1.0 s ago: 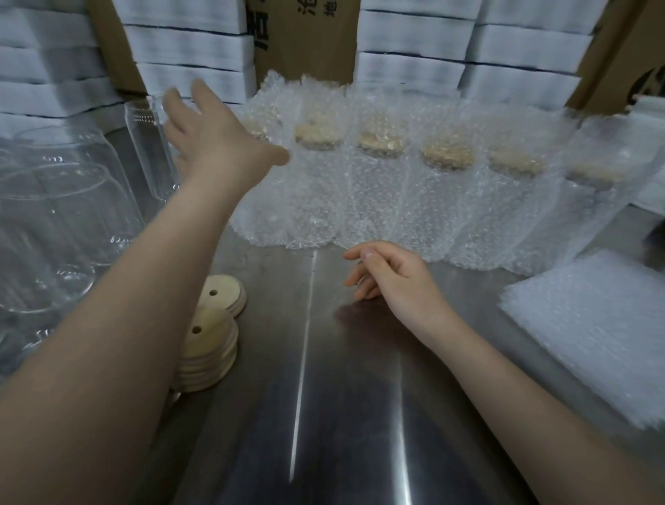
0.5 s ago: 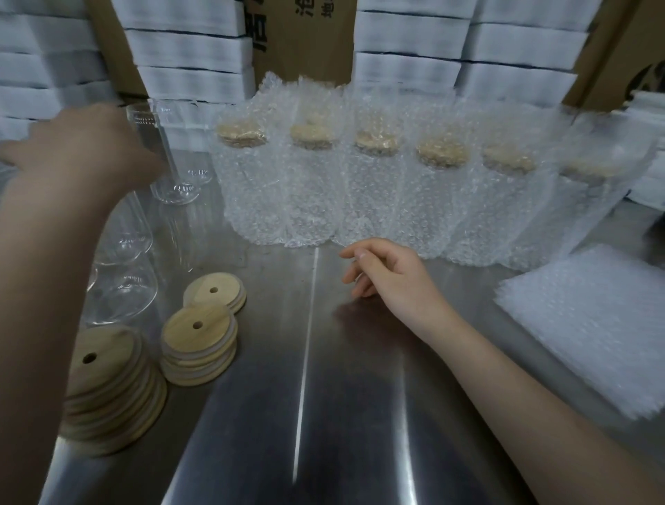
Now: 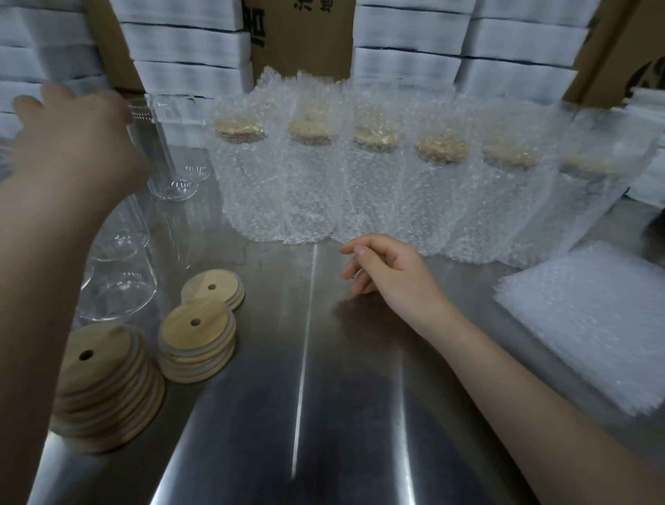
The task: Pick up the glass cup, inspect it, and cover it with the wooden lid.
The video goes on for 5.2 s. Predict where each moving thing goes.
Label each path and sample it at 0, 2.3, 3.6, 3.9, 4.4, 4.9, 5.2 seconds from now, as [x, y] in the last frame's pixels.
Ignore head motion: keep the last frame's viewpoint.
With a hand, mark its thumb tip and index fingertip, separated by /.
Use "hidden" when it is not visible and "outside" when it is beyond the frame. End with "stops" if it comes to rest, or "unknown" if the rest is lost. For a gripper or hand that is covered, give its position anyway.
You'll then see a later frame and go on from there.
clear glass cup: [102, 250] [368, 228] [383, 218] [377, 219] [373, 223] [377, 222] [375, 230]
left hand: [125, 166]/[112, 127] [443, 306]/[410, 326] [410, 260]/[357, 195] [394, 255]/[348, 194] [378, 258]/[342, 189] [365, 264]/[347, 186] [367, 257]/[358, 189]
right hand: [356, 248]/[341, 253] [355, 252]/[382, 204] [376, 234]/[406, 205] [402, 203]/[401, 179] [396, 202]/[404, 167] [384, 229]/[408, 196] [386, 212]/[418, 203]

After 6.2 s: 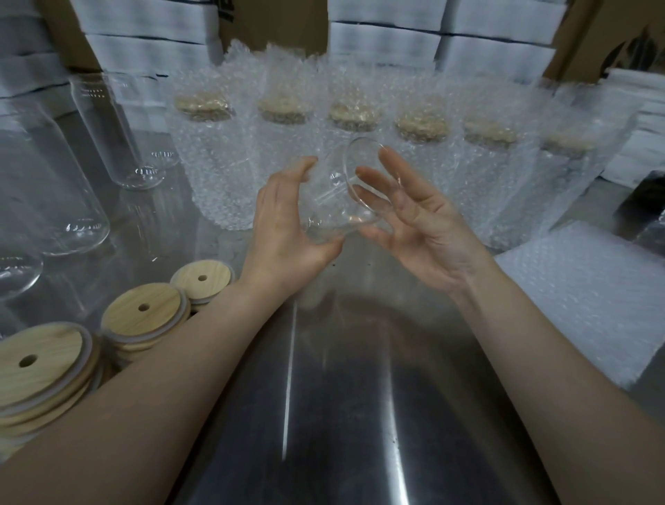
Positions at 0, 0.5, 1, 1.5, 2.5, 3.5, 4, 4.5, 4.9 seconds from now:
clear glass cup: [343, 190] [346, 195] [336, 187] [307, 174] [317, 196] [324, 196] [334, 190] [329, 195] [342, 184]
left hand: [347, 228]/[310, 161] [345, 238]/[318, 161] [373, 216]/[304, 165] [335, 169]/[332, 187] [277, 175]/[342, 209] [277, 167]/[357, 194] [291, 178]/[380, 194] [312, 176]/[371, 200] [364, 199]/[329, 175]
right hand: [390, 194]/[374, 154] [372, 193]/[386, 163] [403, 166]/[381, 152] [390, 179]/[353, 158] [376, 179]/[341, 159] [299, 241]/[366, 166] [365, 159]/[386, 161] [420, 161]/[398, 186] [370, 190]/[355, 165]

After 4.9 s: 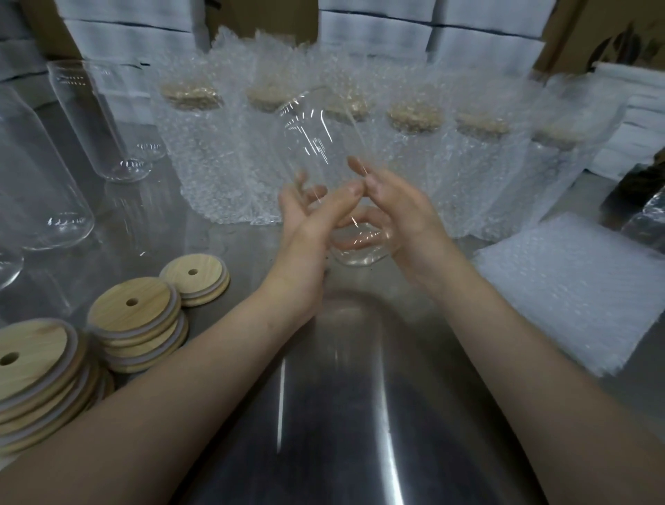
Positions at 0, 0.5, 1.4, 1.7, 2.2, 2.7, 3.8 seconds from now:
clear glass cup: [335, 175] [334, 196] [355, 211] [363, 217] [356, 222] [361, 219] [366, 220]
left hand: [358, 190]/[322, 167] [354, 171]/[309, 146] [402, 195]/[326, 144] [380, 195]/[348, 165] [354, 166]/[330, 147] [391, 203]/[343, 165] [315, 169]/[352, 168]
right hand: [363, 180]/[347, 156] [379, 147]/[346, 144] [406, 154]/[361, 155] [407, 157]/[351, 182] [390, 164]/[347, 201] [404, 158]/[358, 182] [419, 161]/[359, 180]

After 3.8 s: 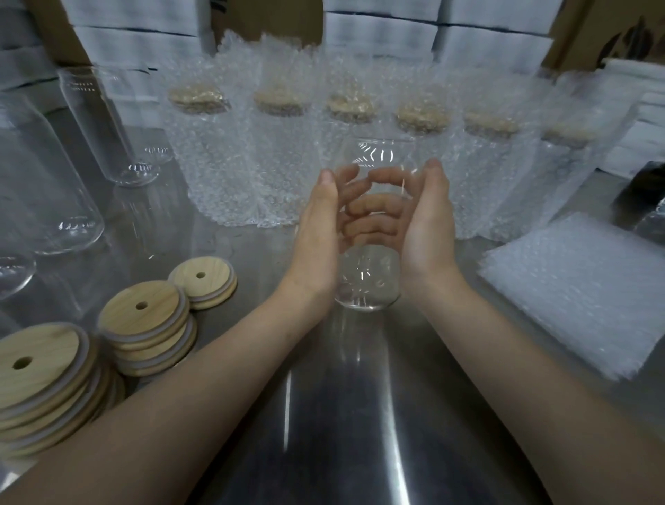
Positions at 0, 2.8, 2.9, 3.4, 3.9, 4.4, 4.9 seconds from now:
clear glass cup: [374, 222] hidden hidden hidden hidden [332, 206] [327, 203]
round wooden lid: [203, 279] [204, 267] [206, 251] [299, 212] [344, 200] [380, 197] [392, 186]
right hand: [427, 162]/[366, 182] [205, 289]/[186, 242] [203, 278]/[178, 209] [316, 234]/[280, 166] [392, 194]/[306, 155] [348, 232]/[341, 160] [392, 143]/[364, 153]

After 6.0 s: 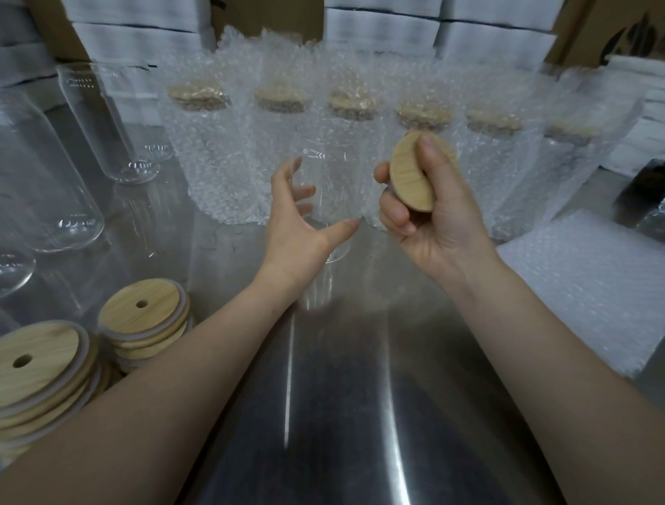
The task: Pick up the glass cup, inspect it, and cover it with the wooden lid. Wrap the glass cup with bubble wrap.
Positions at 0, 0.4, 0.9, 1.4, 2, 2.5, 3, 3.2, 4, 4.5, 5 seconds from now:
clear glass cup: [328, 200] [329, 200] [329, 200] [330, 200] [332, 200] [343, 185] [365, 192] [369, 194] [367, 194] [358, 186] [321, 189]
round wooden lid: [420, 172] [416, 157] [403, 174] [404, 173] [418, 165] [435, 176] [423, 157] [410, 150] [402, 155] [399, 153] [325, 130]
left hand: [358, 216]/[300, 158] [359, 218]/[300, 159] [360, 218]/[302, 161] [360, 217]/[303, 159] [361, 219]/[304, 159] [365, 228]/[311, 154] [355, 239]/[334, 151] [358, 239]/[342, 150] [357, 240]/[340, 149] [366, 232]/[330, 147] [360, 212]/[286, 158]
right hand: [416, 135]/[395, 158] [439, 141]/[395, 122] [386, 173]/[405, 139] [417, 144]/[409, 137] [391, 169]/[421, 135] [471, 138]/[443, 139] [436, 139]/[425, 104] [408, 157]/[403, 116] [398, 160]/[393, 124] [426, 150]/[410, 115] [477, 247]/[494, 244]

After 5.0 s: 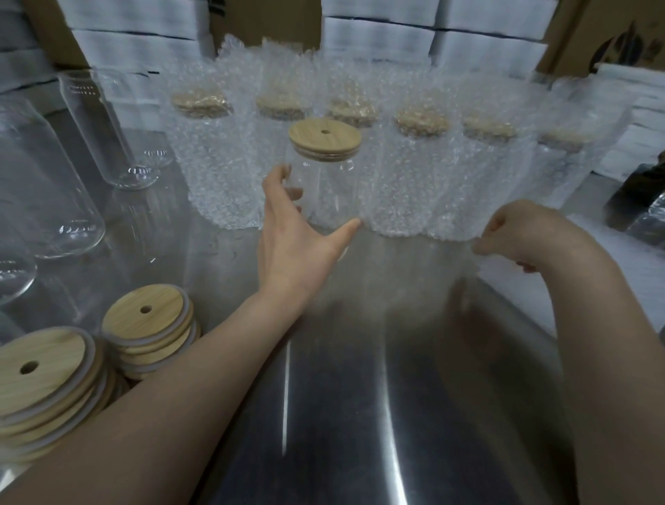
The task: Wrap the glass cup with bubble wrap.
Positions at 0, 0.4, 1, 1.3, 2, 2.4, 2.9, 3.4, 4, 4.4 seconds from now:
clear glass cup: [322, 195] [316, 194] [316, 194] [316, 194] [316, 194] [316, 194] [316, 194] [316, 197] [401, 146] [422, 167]
round wooden lid: [325, 137] [318, 135] [318, 134] [318, 134] [318, 134] [318, 134] [318, 134] [317, 134] [452, 93] [476, 99]
bubble wrap bag: [577, 283] [574, 282] [505, 274] [471, 274] [466, 277] [468, 279] [457, 275] [455, 277] [448, 279] [457, 277]
left hand: [360, 217]/[287, 164] [354, 216]/[277, 161] [415, 219]/[396, 185] [389, 250]/[392, 226] [393, 245]/[382, 237] [381, 230]/[414, 203] [406, 260]/[376, 274] [419, 270]/[377, 271] [422, 255]/[382, 264] [396, 256]/[376, 215]
right hand: [474, 250]/[491, 247] [507, 229]/[493, 234] [435, 177]/[447, 166] [402, 179]/[416, 173] [376, 230]/[376, 234] [422, 225]/[397, 227] [440, 197]/[402, 191] [282, 172]/[340, 119] [443, 90]/[398, 111] [444, 105]/[438, 111]

